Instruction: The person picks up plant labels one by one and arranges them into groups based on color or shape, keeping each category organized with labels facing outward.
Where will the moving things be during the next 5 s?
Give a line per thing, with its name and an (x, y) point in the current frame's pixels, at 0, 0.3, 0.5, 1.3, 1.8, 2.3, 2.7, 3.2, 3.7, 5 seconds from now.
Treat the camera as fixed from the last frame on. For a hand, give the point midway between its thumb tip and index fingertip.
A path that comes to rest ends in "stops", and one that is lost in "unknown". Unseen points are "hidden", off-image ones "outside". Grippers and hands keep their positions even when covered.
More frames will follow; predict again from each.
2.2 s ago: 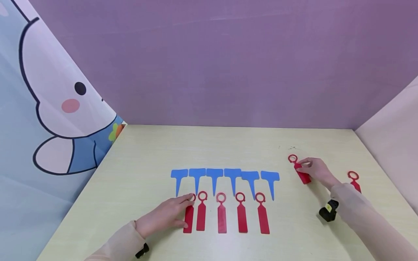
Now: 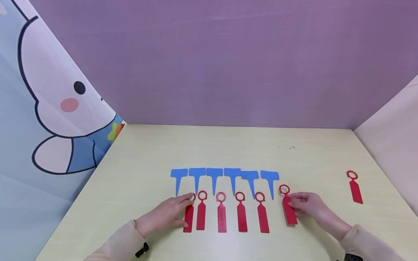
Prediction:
red ring-top plant label: (289, 207) (287, 210) (287, 211) (286, 215) stops
right hand: (289, 201) (287, 205) (286, 206) (286, 211) (285, 212) (289, 204) (296, 196) (312, 187) (330, 182) (353, 182)

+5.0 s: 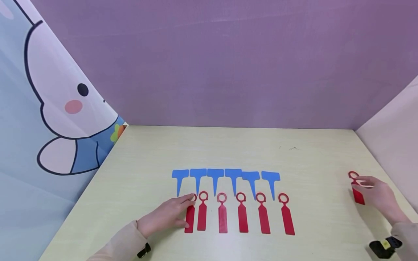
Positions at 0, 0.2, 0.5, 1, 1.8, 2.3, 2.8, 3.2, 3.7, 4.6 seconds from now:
red ring-top plant label: (357, 190) (357, 190) (358, 190) (357, 190) (360, 191) (361, 191) (362, 192) (363, 192) (353, 192) (328, 192)

